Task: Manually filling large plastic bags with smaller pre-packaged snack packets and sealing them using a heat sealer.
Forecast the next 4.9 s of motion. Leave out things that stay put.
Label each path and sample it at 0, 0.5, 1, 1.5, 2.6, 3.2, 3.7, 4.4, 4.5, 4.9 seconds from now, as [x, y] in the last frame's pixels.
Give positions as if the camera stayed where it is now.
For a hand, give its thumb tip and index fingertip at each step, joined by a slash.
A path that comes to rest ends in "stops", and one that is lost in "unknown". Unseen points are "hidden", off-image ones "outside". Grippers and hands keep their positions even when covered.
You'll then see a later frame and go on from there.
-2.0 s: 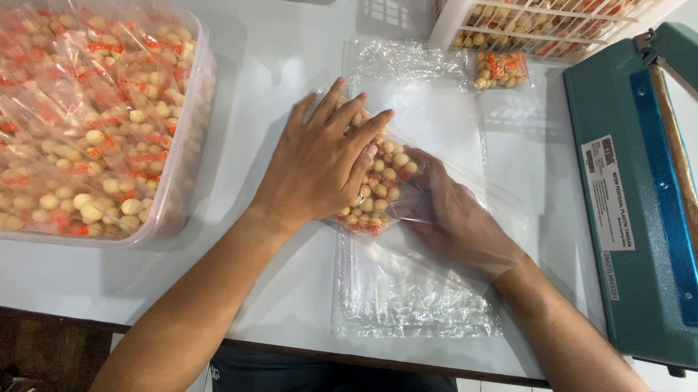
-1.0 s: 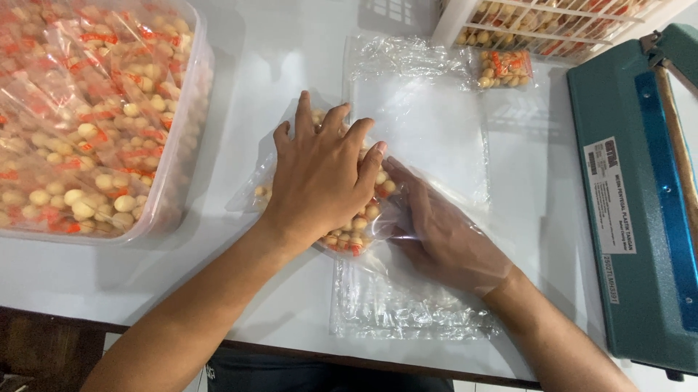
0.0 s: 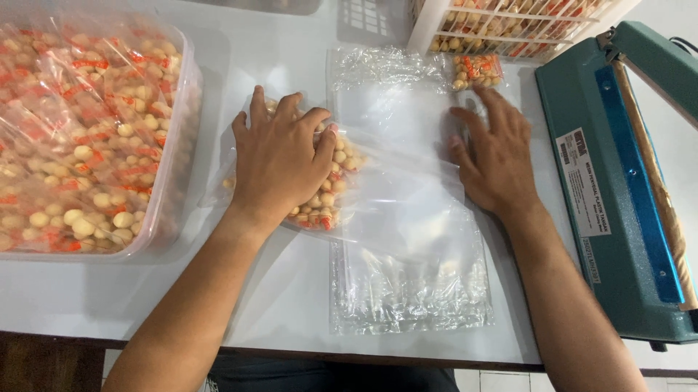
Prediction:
large clear plastic bag of snack packets: [336, 187] [335, 188] [336, 187] [337, 187] [347, 192] [348, 194] [352, 209] stops
small packet of round snacks: [477, 71] [478, 72] [489, 135] [501, 236] [389, 176] [377, 173] [379, 181] [376, 178] stops
left hand: [327, 132]/[326, 119] [328, 133]/[324, 122] [327, 130]/[324, 119] [327, 132]/[326, 120] [341, 144]/[341, 144] [344, 144]/[345, 139] [340, 155]/[343, 157] [355, 172]/[352, 166] [356, 177]/[355, 162] [357, 177]/[361, 161]
right hand: [453, 141]/[454, 112] [462, 111]/[462, 85] [462, 162]/[482, 113] [500, 229]/[470, 227] [375, 197]/[382, 166] [393, 215]/[380, 157] [392, 204]/[402, 198] [394, 227]/[398, 205] [396, 228]/[394, 205] [392, 210]/[395, 213]

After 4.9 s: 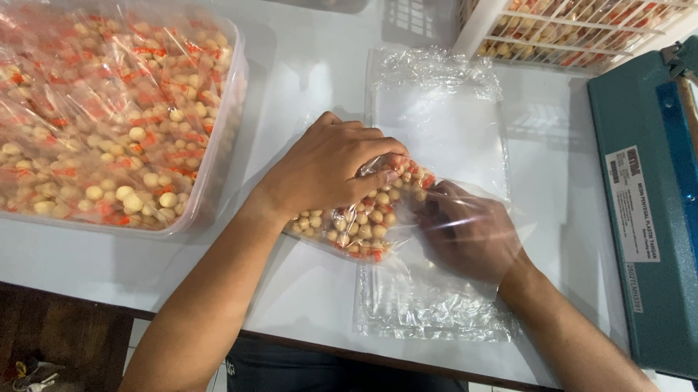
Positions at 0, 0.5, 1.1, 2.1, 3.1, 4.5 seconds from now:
small packet of round snacks: [414, 180] [417, 176] [417, 172] [425, 172] [433, 177] [436, 177]
left hand: [395, 178]/[399, 162] [389, 171]/[409, 156] stops
right hand: [425, 215]/[428, 218] [418, 221]/[407, 193] [422, 221]/[400, 182] [427, 225]/[411, 192] [430, 222]/[428, 215] [426, 217]/[426, 226]

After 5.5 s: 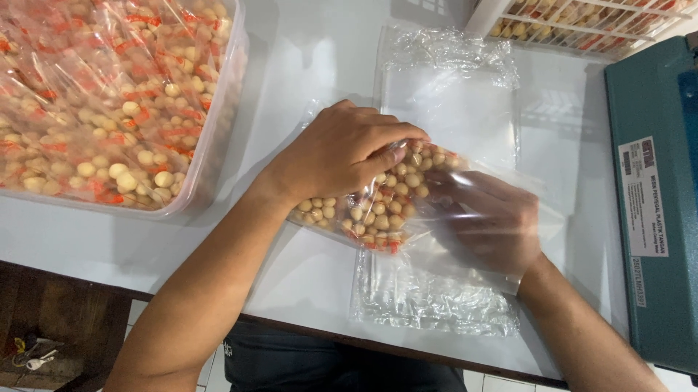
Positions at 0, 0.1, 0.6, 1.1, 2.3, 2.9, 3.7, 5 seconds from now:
left hand: [401, 151]/[426, 139] [403, 155]/[429, 140] [416, 160]/[444, 152] [407, 161]/[429, 153] [404, 159]/[435, 153] [406, 155]/[432, 155] [403, 154]/[437, 149] [405, 153]/[436, 145]
right hand: [433, 205]/[435, 218] [429, 208]/[431, 216] [411, 194]/[418, 192] [418, 198]/[422, 182] [434, 182]/[440, 166] [446, 183]/[452, 178] [452, 191]/[457, 159] [483, 187]/[462, 183]

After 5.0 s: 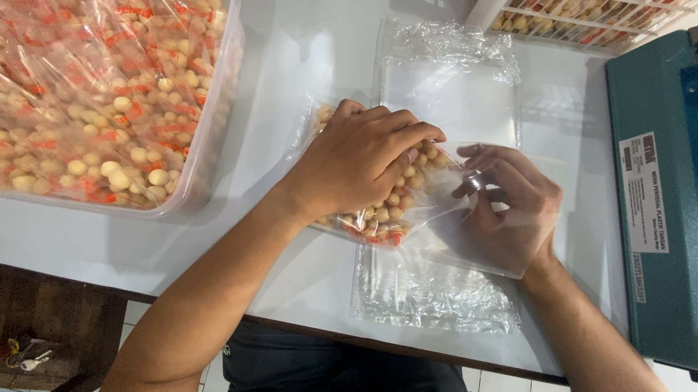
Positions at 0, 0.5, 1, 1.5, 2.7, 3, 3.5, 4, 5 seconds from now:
large clear plastic bag of snack packets: [410, 192] [409, 191] [400, 183] [378, 165] [372, 162] [372, 162] [368, 162] [366, 161] [376, 159]
small packet of round snacks: [434, 158] [437, 161] [442, 155] [531, 178] [488, 212] [449, 147] [418, 124] [425, 124] [482, 184]
left hand: [406, 149]/[438, 140] [411, 151]/[436, 142] [406, 141]/[427, 126] [366, 113]/[400, 103] [501, 201]/[499, 189] [448, 124]/[460, 123] [423, 98]/[424, 86] [428, 108]/[431, 94] [491, 196]/[496, 173]
right hand: [485, 183]/[463, 179] [463, 187]/[465, 163] [475, 167]/[479, 164] [581, 151]/[572, 161] [531, 185]/[559, 164] [550, 156]/[548, 165] [420, 191]/[413, 174] [421, 196]/[413, 181] [545, 206]/[551, 188]

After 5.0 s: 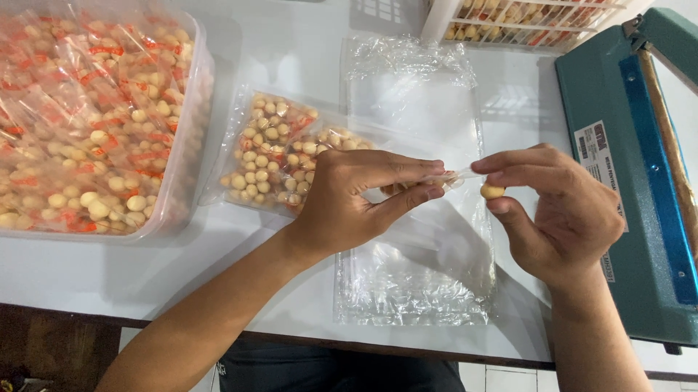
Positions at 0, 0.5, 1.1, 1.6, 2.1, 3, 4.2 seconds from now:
small packet of round snacks: [431, 184] [432, 184] [435, 182] [438, 183] [440, 184] [435, 195] [421, 200]
single round snack ball: [492, 191] [489, 202] [486, 197] [480, 190] [474, 186] [458, 191] hidden
left hand: [440, 194]/[441, 173] [442, 196]/[447, 176] [440, 192]/[446, 172] [440, 199]/[442, 178] [441, 201]/[443, 178] [444, 197]/[447, 176] [440, 192]/[434, 193]
right hand: [486, 199]/[492, 182] [489, 205]/[491, 191] [483, 208]/[490, 188] [477, 201]/[484, 181] [463, 189]/[480, 180] [463, 196]/[482, 163] [450, 197]/[497, 168]

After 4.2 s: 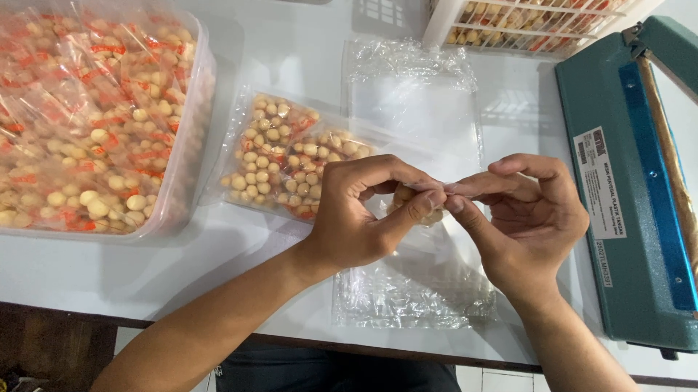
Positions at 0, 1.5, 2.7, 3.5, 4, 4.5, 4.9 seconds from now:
small packet of round snacks: [421, 204] [435, 210] [422, 219] [423, 213] [422, 210] [465, 211] [574, 237]
left hand: [440, 196]/[435, 197] [455, 205]/[458, 150] [442, 209]/[432, 202] [450, 206]/[429, 163] [448, 195]/[447, 192] [504, 200]/[486, 196] [632, 251]/[616, 187]
right hand: [450, 200]/[497, 172] [454, 201]/[517, 190] [461, 193]/[506, 175] [448, 185]/[518, 148] [449, 176]/[508, 138] [562, 148]/[624, 136] [616, 229]/[609, 236]

